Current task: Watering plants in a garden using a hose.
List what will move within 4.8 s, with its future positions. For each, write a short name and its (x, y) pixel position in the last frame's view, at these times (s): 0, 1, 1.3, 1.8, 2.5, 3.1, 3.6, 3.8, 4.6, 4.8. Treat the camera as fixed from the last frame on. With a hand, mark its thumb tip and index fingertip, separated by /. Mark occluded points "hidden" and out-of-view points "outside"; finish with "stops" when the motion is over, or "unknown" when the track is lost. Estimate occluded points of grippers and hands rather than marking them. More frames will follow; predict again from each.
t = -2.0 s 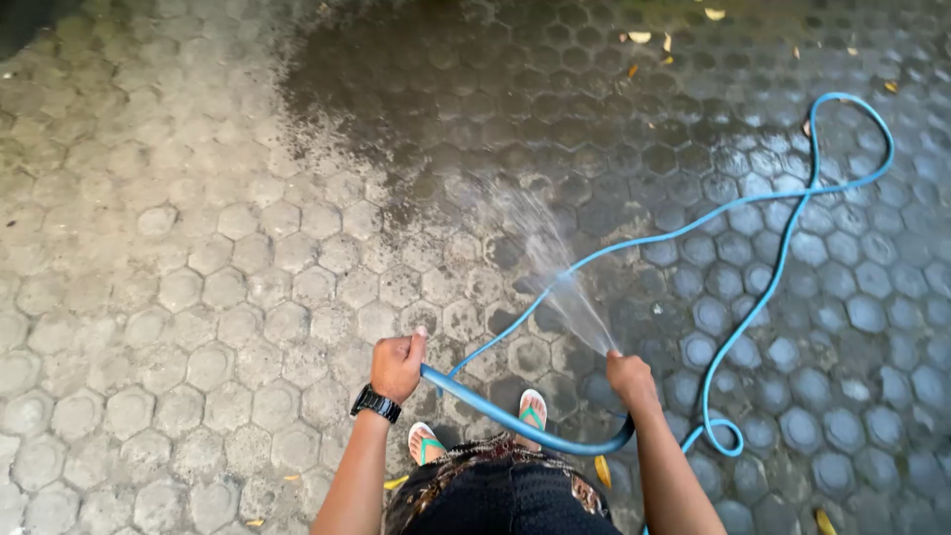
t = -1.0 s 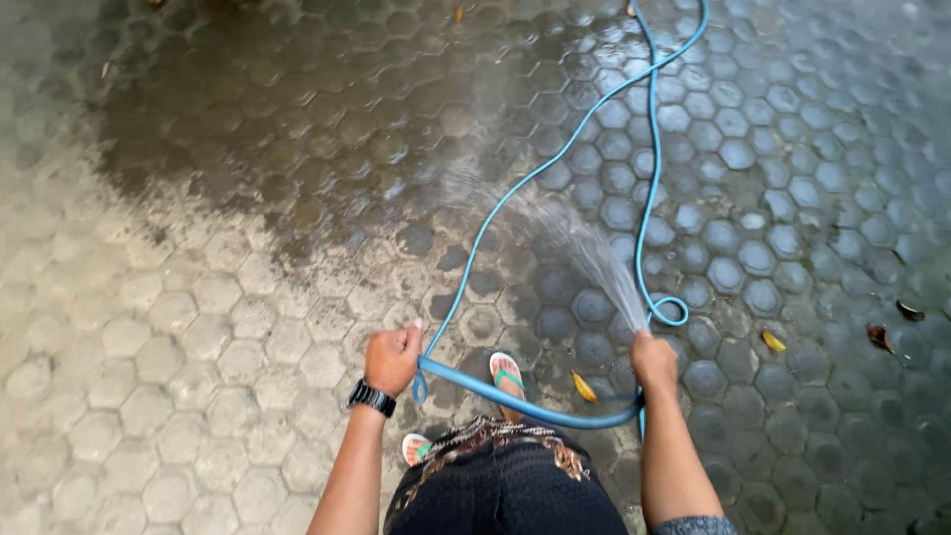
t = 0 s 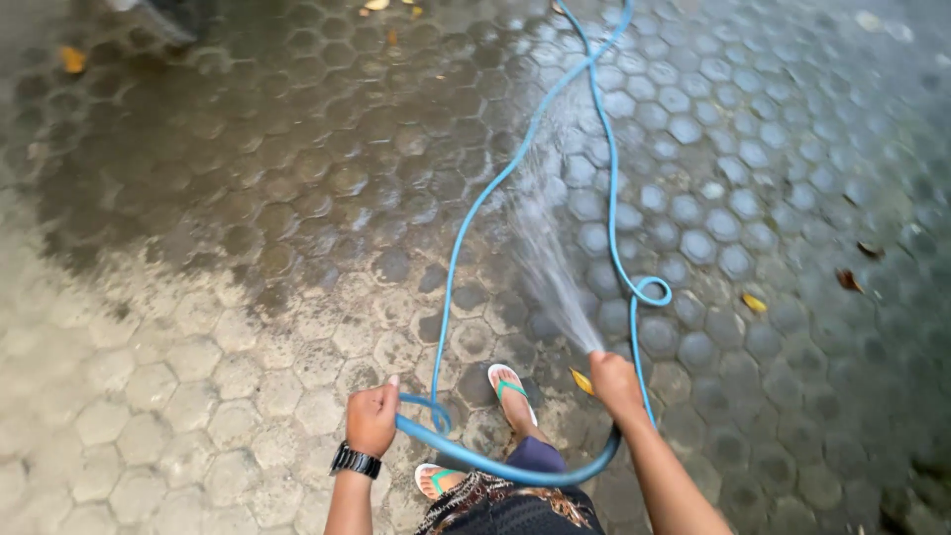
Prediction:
blue garden hose: (508, 473) (349, 493) (288, 518) outside outside outside outside outside outside outside
left hand: (396, 378)/(393, 405) (153, 518)/outside outside outside outside outside outside outside outside outside
right hand: (594, 362)/(599, 365) (367, 315)/(382, 323) (320, 338)/(337, 349) (186, 379)/(211, 382) (36, 467)/(76, 460) outside outside outside (17, 446)/(63, 438) (15, 451)/(63, 442)

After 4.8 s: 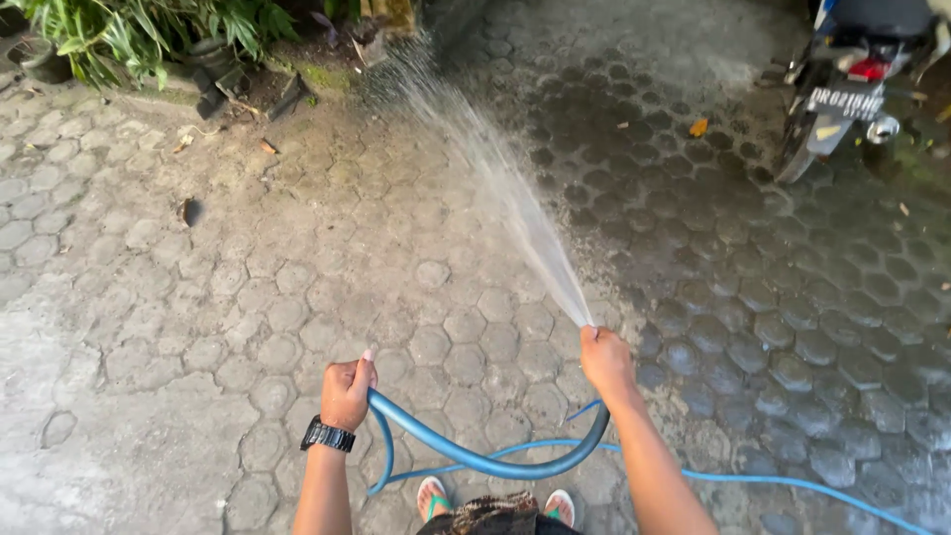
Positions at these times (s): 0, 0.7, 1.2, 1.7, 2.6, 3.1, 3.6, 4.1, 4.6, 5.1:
blue garden hose: (493, 467) (511, 506) (519, 512) outside outside outside outside outside outside outside
left hand: (368, 354)/(371, 387) (426, 370)/(416, 400) (437, 368)/(428, 398) (464, 386)/(450, 413) (444, 401)/(430, 430) (423, 419)/(406, 446) (404, 467)/(385, 487) (432, 525)/outside outside outside
right hand: (589, 326)/(589, 341) (629, 404)/(629, 419) (644, 422)/(642, 437) (650, 476)/(647, 492) (619, 480)/(615, 496) (600, 532)/outside outside outside outside outside

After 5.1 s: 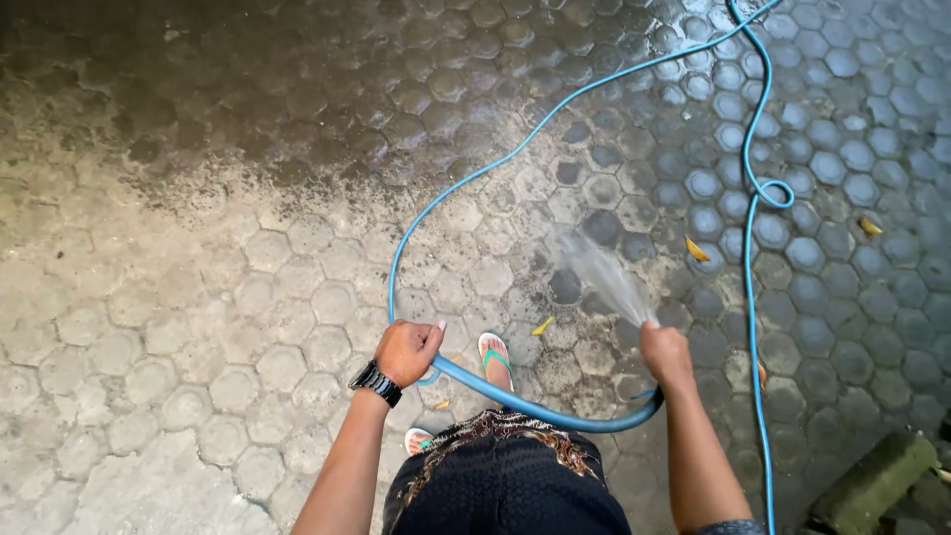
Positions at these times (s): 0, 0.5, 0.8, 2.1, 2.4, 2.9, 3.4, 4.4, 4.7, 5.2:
blue garden hose: (542, 415) (561, 433) (562, 427) (481, 351) (437, 304) (373, 237) (337, 207) (319, 86) (269, 2) outside
left hand: (442, 326)/(425, 352) (476, 322)/(454, 345) (480, 313)/(458, 336) (381, 272)/(367, 296) (324, 214)/(311, 243) (225, 155)/(232, 186) (175, 180)/(199, 207) (191, 96)/(203, 115) outside/(134, 10) outside
right hand: (650, 324)/(657, 341) (688, 369)/(685, 391) (681, 355)/(675, 375) (583, 253)/(585, 272) (558, 209)/(559, 228) (486, 123)/(485, 143) (406, 66)/(412, 87) outside outside outside

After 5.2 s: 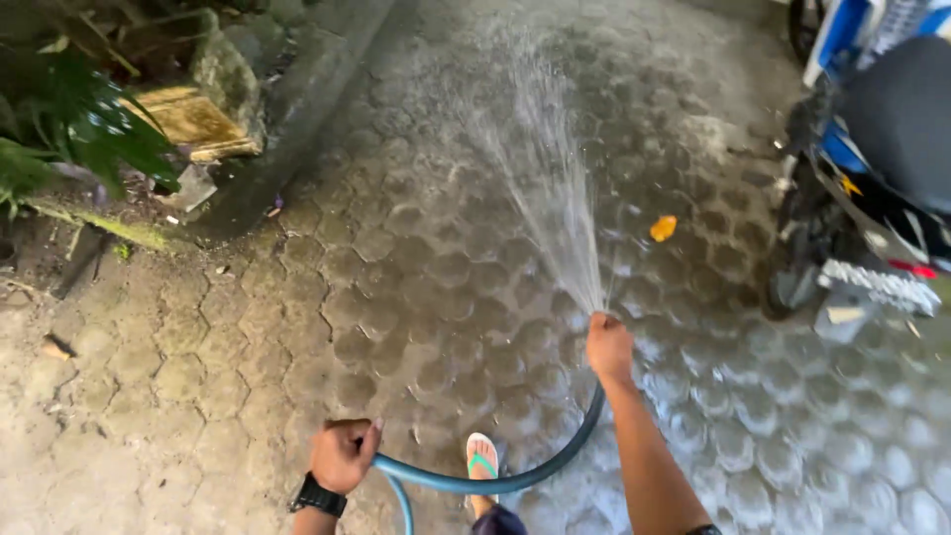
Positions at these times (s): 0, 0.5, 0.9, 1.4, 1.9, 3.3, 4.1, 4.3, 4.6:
blue garden hose: (498, 486) (511, 416) (516, 445) (523, 474) (533, 485) (549, 421) (521, 528) outside outside
left hand: (381, 422)/(368, 444) (386, 384)/(373, 410) (392, 390)/(378, 415) (396, 403)/(382, 429) (406, 406)/(391, 428) (425, 380)/(415, 403) (411, 425)/(393, 443) (367, 492)/(349, 504) outside
right hand: (601, 308)/(597, 319) (572, 237)/(573, 253) (573, 275)/(579, 287) (595, 310)/(603, 325) (623, 340)/(629, 354) (642, 256)/(642, 272) (700, 403)/(695, 426) (666, 524)/outside outside

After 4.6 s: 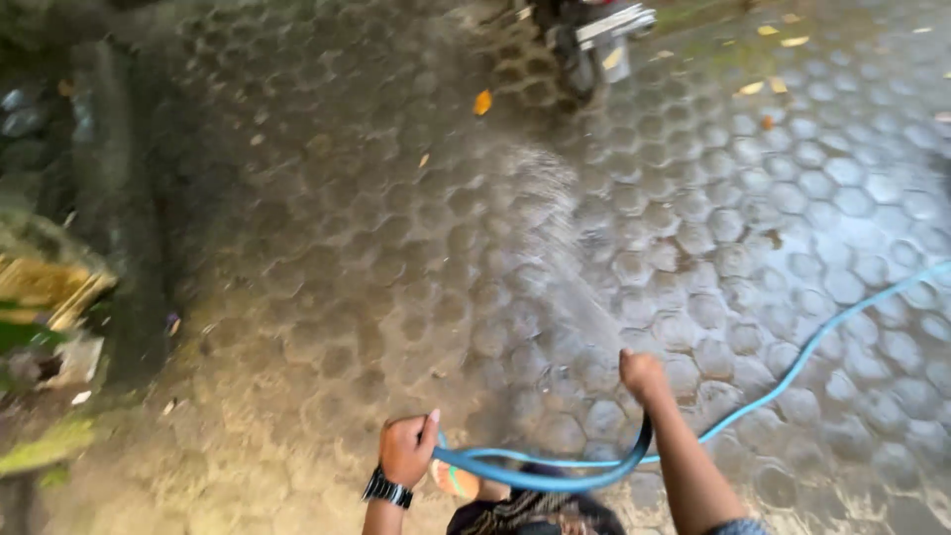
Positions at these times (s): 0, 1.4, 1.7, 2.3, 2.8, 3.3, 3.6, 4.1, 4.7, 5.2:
blue garden hose: (553, 484) outside outside outside outside outside outside outside hidden hidden
left hand: (436, 416)/(425, 440) outside outside outside outside unknown
right hand: (626, 348)/(633, 365) outside outside outside outside outside outside outside outside outside

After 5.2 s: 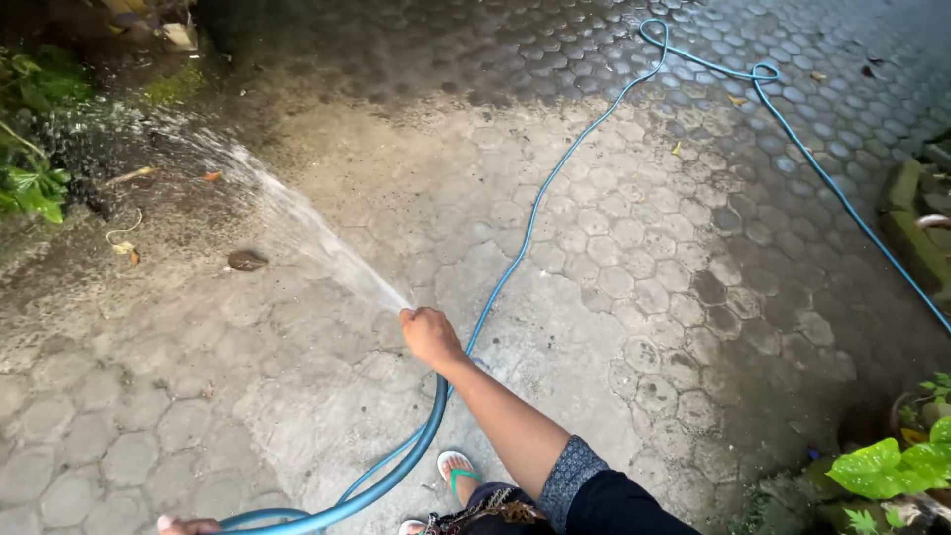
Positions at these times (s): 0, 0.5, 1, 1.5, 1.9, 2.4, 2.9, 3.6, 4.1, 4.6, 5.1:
blue garden hose: (386, 483) (427, 479) (461, 443) (478, 433) (471, 434) (458, 460) (450, 446) (454, 455) (460, 449) (445, 462) (432, 477)
right hand: (406, 309)/(414, 326) (404, 320)/(409, 336) (431, 286)/(435, 305) (444, 273)/(446, 286) (449, 284)/(450, 296) (446, 289)/(448, 303) (447, 279)/(451, 294) (442, 286)/(446, 302) (428, 293)/(432, 303) (373, 279)/(381, 295) (339, 269)/(348, 284)

